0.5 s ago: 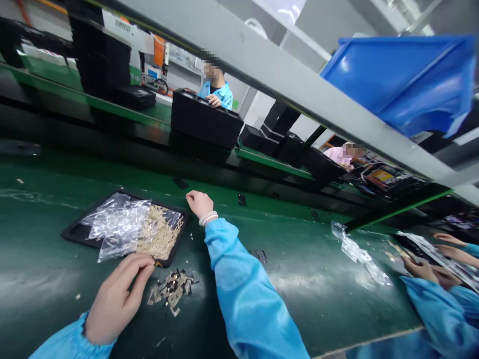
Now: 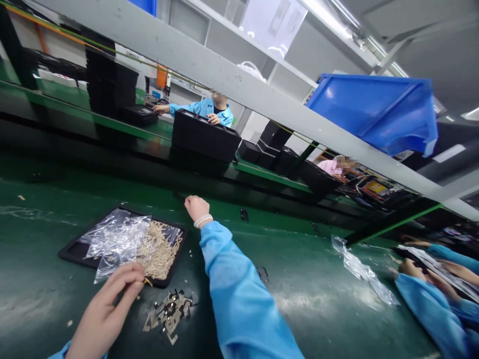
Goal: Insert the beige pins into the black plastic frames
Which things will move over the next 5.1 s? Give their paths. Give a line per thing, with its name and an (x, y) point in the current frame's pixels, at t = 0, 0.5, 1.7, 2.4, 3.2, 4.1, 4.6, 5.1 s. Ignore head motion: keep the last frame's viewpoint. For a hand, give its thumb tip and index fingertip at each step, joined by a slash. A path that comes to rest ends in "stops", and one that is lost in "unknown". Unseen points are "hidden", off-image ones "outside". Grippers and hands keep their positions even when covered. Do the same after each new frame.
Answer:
black plastic frame: (180, 197) (157, 277) (166, 304) (158, 321) (140, 311) (138, 319) (148, 317) (145, 318)
small gold-beige insert: (147, 282) (171, 304) hidden (194, 312) (154, 351) (156, 351) hidden hidden
left hand: (142, 280)/(142, 283) (175, 303)/(169, 302) (169, 303)/(154, 343) (159, 324)/(166, 309) (158, 310)/(150, 301) (162, 307)/(151, 304) (167, 308)/(156, 298) (163, 342)/(145, 356)
right hand: (181, 204)/(183, 202) (184, 296)/(183, 301) (174, 335)/(172, 347) (202, 312)/(196, 322) (157, 346)/outside (160, 349)/(163, 358) (158, 345)/(165, 355) (165, 341)/(173, 352)

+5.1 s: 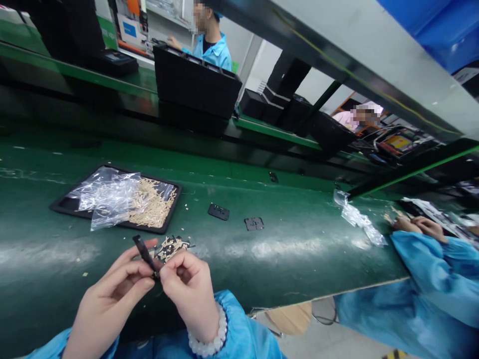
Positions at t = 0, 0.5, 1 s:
right hand: (155, 270)/(165, 278) (156, 276)/(164, 283) (148, 277)/(160, 282)

